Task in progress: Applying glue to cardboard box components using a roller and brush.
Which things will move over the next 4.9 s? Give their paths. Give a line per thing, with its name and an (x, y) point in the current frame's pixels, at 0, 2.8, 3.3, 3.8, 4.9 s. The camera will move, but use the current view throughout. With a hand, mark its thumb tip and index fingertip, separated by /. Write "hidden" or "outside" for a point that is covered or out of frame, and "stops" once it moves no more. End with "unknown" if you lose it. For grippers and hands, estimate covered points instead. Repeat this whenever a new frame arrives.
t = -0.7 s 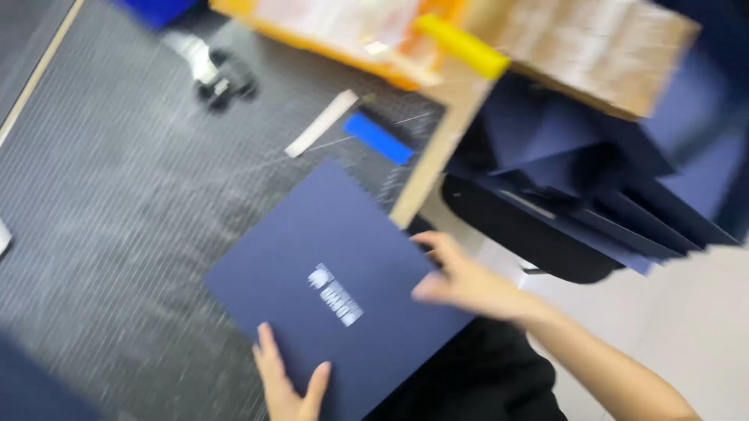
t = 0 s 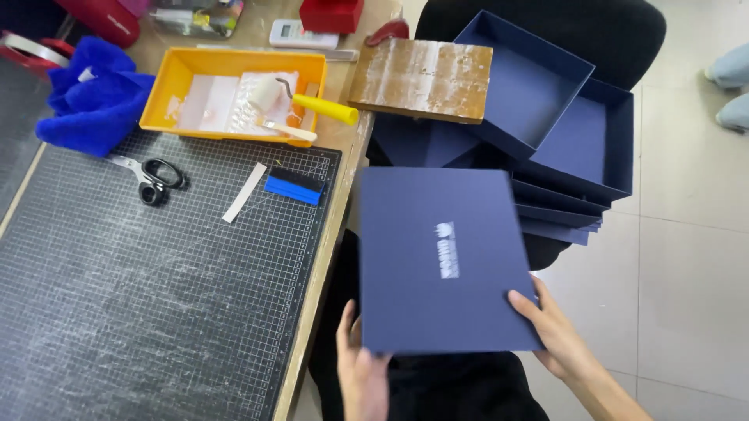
navy box with white logo: (445, 260) hidden hidden hidden (449, 135)
navy box tray with grey bottom: (521, 88) hidden hidden (261, 161) (246, 317)
flat navy cover with QR codes: hidden outside outside (204, 297) (129, 294)
left hand: (367, 352)/(352, 305) outside outside (322, 303)/(292, 295) (211, 405)/outside

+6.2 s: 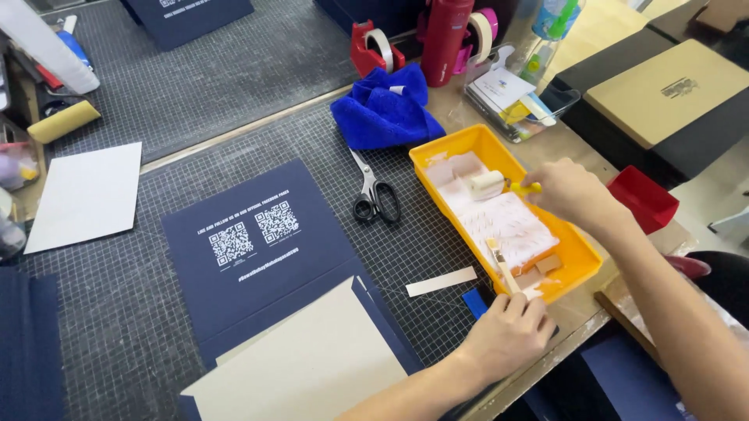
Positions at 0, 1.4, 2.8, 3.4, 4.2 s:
glue roller with yellow handle: (510, 187) (557, 257) (515, 219) (578, 255) (564, 251)
wooden-handled glue brush: (506, 271) (560, 297) hidden (612, 272) (612, 272)
left hand: (536, 312)/(532, 325) (568, 339)/(557, 355) (667, 321)/(664, 316) (549, 406)/(566, 366) outside
right hand: (522, 200)/(517, 187) (578, 259)/(571, 249) (545, 247)/(531, 222) (598, 261)/(587, 248) (589, 254)/(574, 239)

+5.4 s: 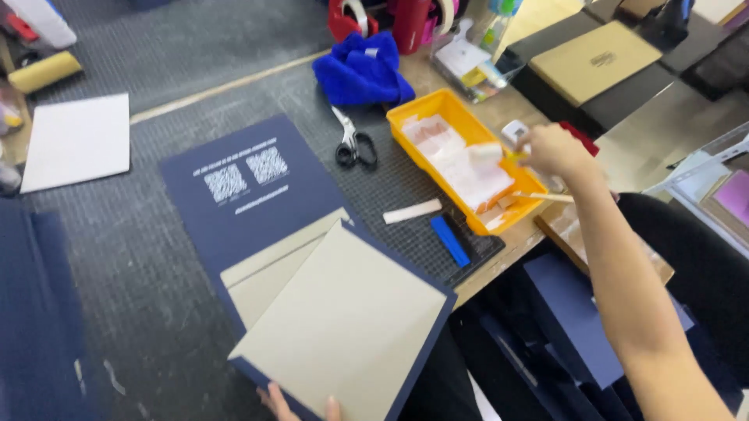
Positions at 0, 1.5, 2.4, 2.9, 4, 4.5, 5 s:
navy box tray with grey bottom: hidden (389, 280) (384, 277) (383, 282) (372, 284) stops
glue roller with yellow handle: (506, 153) (340, 367) (380, 351) (354, 325) (443, 325) (312, 239) (455, 284)
right hand: (519, 165)/(515, 157) (365, 393)/(344, 361) (418, 382)/(395, 350) (390, 351)/(369, 323) (474, 333)/(447, 312) (338, 254)/(328, 239) (481, 301)/(461, 279)

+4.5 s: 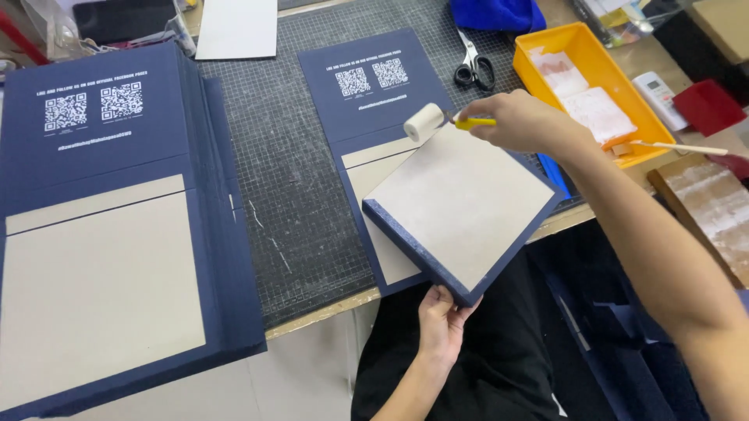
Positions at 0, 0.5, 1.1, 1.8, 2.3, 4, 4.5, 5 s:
navy box tray with grey bottom: (462, 208) (461, 207) (466, 204) (468, 203) (469, 202) hidden hidden (463, 254)
glue roller with yellow handle: (451, 122) (569, 194) (534, 152) (495, 102) (563, 158) (638, 72) (617, 88) (612, 84)
right hand: (474, 136)/(461, 127) (596, 209)/(574, 192) (555, 164)/(539, 151) (515, 110)/(503, 103) (583, 168)/(570, 157) (652, 78)/(641, 76) (631, 92)/(621, 91) (629, 94)/(623, 88)

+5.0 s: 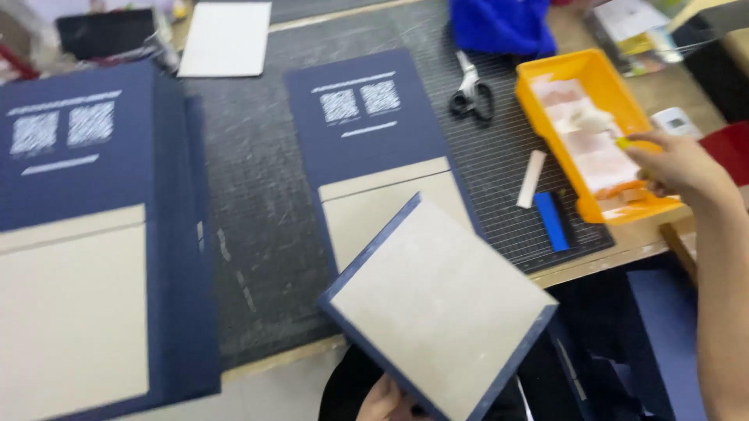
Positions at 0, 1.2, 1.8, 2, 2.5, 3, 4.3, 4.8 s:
navy box tray with grey bottom: (439, 306) (465, 251) (463, 247) (463, 244) (462, 245) (463, 249) (465, 243) (462, 248)
glue roller with yellow handle: (614, 137) (398, 266) (523, 344) (437, 287) (512, 338) (552, 373) (413, 277) (574, 362)
left hand: (402, 372)/(409, 354) (450, 333)/(445, 339) (450, 335)/(442, 332) (449, 333)/(442, 328) (449, 335)/(442, 325) (452, 338)/(442, 330) (451, 339)/(435, 338) (450, 340)/(444, 326)
right hand: (632, 152)/(628, 142) (430, 295)/(412, 272) (563, 393)/(536, 349) (481, 330)/(459, 301) (561, 399)/(535, 353) outside/(569, 379) (451, 303)/(428, 281) (624, 406)/(590, 368)

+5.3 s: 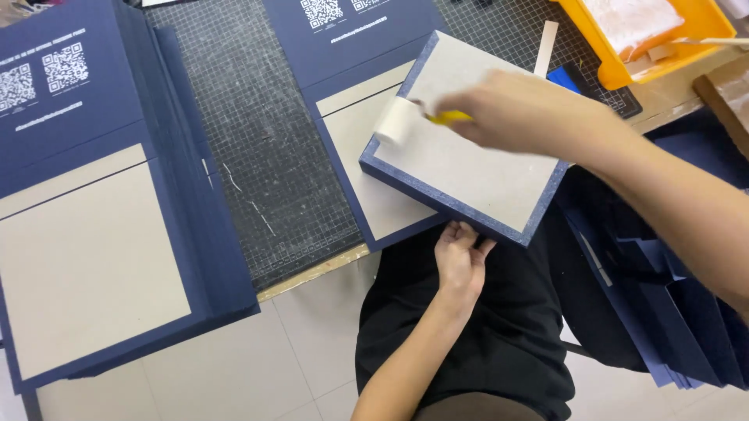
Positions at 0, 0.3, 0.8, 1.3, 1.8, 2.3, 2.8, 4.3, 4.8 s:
glue roller with yellow handle: (424, 117) (452, 108) (610, 161) (441, 59) (632, 125) (465, 19) (649, 101) outside outside
right hand: (454, 127)/(440, 121) (492, 121)/(472, 106) (657, 180)/(628, 159) (469, 64)/(455, 65) (671, 142)/(642, 124) (493, 23)/(480, 23) (684, 114)/(653, 98) outside outside

